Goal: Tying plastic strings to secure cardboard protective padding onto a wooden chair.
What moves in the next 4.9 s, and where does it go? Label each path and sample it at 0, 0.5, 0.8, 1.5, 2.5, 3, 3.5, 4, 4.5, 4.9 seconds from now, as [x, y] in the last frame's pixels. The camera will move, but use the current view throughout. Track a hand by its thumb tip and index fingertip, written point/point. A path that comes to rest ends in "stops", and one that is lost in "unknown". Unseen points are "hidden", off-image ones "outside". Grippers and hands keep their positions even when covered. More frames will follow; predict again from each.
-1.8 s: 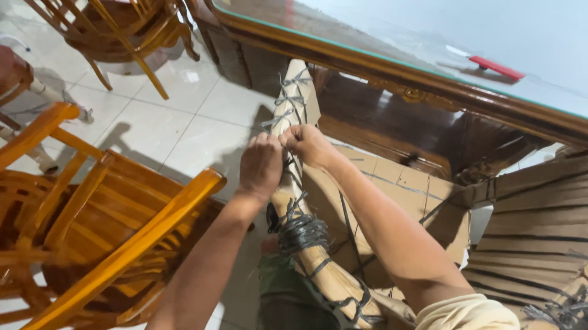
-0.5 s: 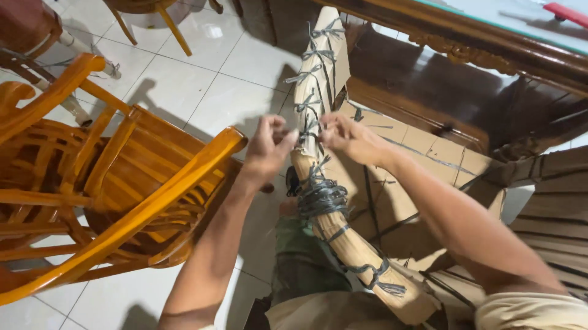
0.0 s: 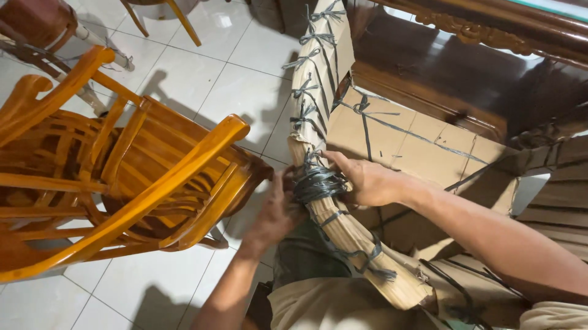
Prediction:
bundle of black plastic strings: [317, 183] [305, 165] [302, 107] [312, 98] stops
black plastic string: hidden hidden hidden hidden hidden [401, 54] [470, 101] [448, 90] [437, 116] [422, 155]
left hand: [308, 208]/[298, 165] [294, 177]/[291, 178] [285, 132]/[280, 127] [293, 103]/[290, 88] [321, 82]/[322, 82] [385, 24]/[383, 19] [474, 114]/[469, 99] [395, 74]/[388, 87] [382, 96]/[381, 95] [417, 157]/[416, 159]
right hand: [345, 200]/[326, 159] [340, 170]/[338, 175] [343, 111]/[335, 117] [390, 122]/[385, 92] [453, 132]/[450, 114] [447, 121]/[451, 100] [463, 111]/[464, 134] [514, 100]/[502, 114] [510, 108]/[521, 94] [431, 159]/[420, 160]

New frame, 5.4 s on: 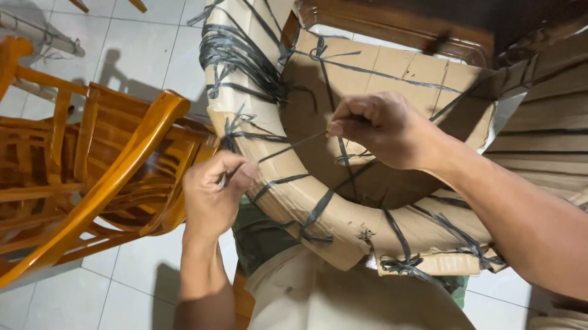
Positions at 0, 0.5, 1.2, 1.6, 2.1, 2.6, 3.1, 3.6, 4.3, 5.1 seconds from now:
black plastic string: [292, 147] [329, 122] [308, 170] [258, 176] [244, 165] [219, 161] [224, 162] [219, 155] [226, 154] [230, 151]
left hand: [261, 165]/[258, 172] [205, 164]/[216, 173] [318, 175]/[316, 176] [236, 182]/[246, 189] [202, 181]/[217, 188] [229, 166]/[232, 165] [223, 161]/[227, 170] [214, 155]/[221, 154] [225, 160]/[229, 172] [222, 165]/[230, 171]
right hand: [333, 131]/[336, 138] [358, 119]/[356, 124] [311, 147]/[314, 149] [313, 139]/[317, 141] [258, 149]/[265, 150] [214, 158]/[216, 159] [222, 151]/[225, 155] [221, 144]/[228, 149] [234, 139]/[238, 147] [247, 133]/[245, 142]

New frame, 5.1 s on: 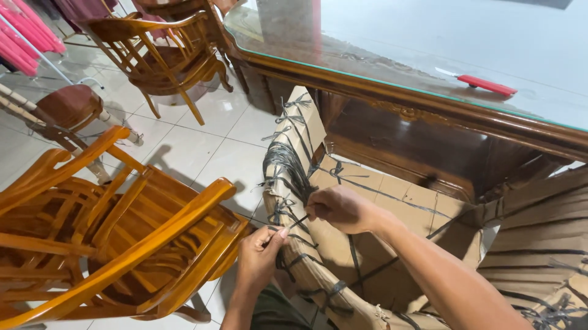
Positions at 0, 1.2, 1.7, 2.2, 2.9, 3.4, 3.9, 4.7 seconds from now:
black plastic string: [296, 224] [280, 231] [275, 229] [276, 230] [282, 238] [291, 238] [295, 239] [297, 235]
left hand: [285, 234]/[287, 242] [275, 230]/[281, 232] [271, 229]/[275, 235] [271, 229]/[263, 214] [281, 244]/[278, 236] [278, 247]/[273, 254] [265, 242]/[270, 247] [285, 243]/[274, 258]
right hand: [316, 211]/[312, 219] [281, 236]/[283, 218] [285, 239]/[283, 238] [286, 241]/[288, 246] [285, 236]/[287, 244] [301, 232]/[302, 233] [308, 230]/[312, 235] [305, 227]/[312, 233]

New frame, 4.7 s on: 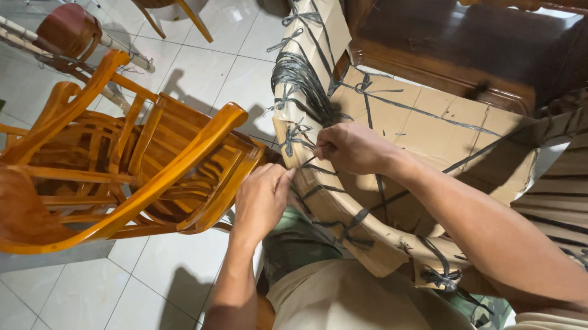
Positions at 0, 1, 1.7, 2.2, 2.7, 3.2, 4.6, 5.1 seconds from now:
black plastic string: [307, 164] [309, 169] [309, 165] [305, 162] [297, 158] [295, 160] [298, 163] [299, 164]
left hand: [293, 174]/[284, 189] [288, 160]/[295, 170] [308, 171]/[309, 164] [300, 166]/[301, 165] [294, 160]/[280, 150] [298, 166]/[278, 151] [302, 166]/[298, 161] [295, 166]/[295, 162]
right hand: [315, 155]/[324, 160] [325, 156]/[324, 164] [301, 153]/[310, 160] [305, 155]/[303, 158] [298, 162]/[299, 160] [302, 158]/[300, 154] [304, 160]/[307, 165] [302, 160]/[306, 160]

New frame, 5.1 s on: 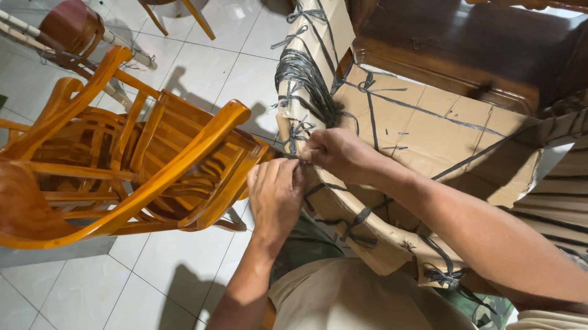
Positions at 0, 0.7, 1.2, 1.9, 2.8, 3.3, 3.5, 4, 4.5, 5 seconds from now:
black plastic string: [303, 162] [319, 170] stops
black plastic string: hidden hidden hidden hidden hidden [360, 67] [362, 61] [392, 75] [414, 41] [441, 49]
left hand: [300, 164]/[300, 160] [286, 155]/[283, 150] [299, 144]/[301, 141] [325, 89]/[327, 85] [336, 75]/[333, 79] [338, 70]/[335, 71] [342, 63]/[338, 63] [389, 86]/[376, 90] [326, 54]/[325, 66] [264, 65]/[264, 74]
right hand: [306, 158]/[310, 158] [357, 181]/[357, 179] [378, 189]/[386, 194] [395, 159]/[398, 157] [396, 155]/[400, 153] [395, 157]/[399, 154] [394, 156]/[399, 153] [383, 116]/[398, 68] [507, 36]/[489, 56] outside

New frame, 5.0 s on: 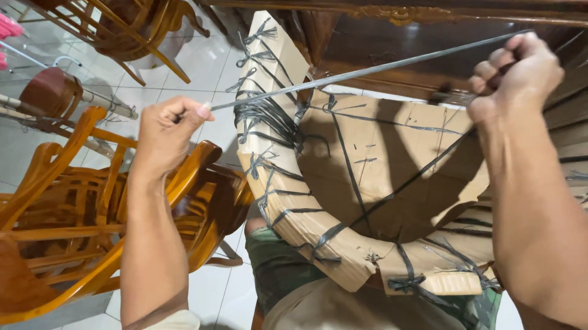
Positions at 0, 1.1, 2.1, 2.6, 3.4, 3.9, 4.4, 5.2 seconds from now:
black plastic string: [363, 72] [311, 175] [297, 194] [296, 194] [299, 204] [308, 192] [376, 148] [392, 166]
left hand: [210, 110]/[212, 117] [284, 190]/[283, 198] [250, 205]/[256, 222] [248, 205]/[252, 216] [261, 210]/[261, 215] [259, 202]/[258, 209] [239, 240]/[239, 235] [304, 249]/[314, 247]
right hand: [523, 43]/[521, 50] [336, 164]/[341, 169] [341, 180]/[345, 180] [339, 180]/[345, 181] [346, 190]/[351, 191] [343, 178]/[347, 179] [381, 179]/[387, 185] [382, 235]/[386, 243]

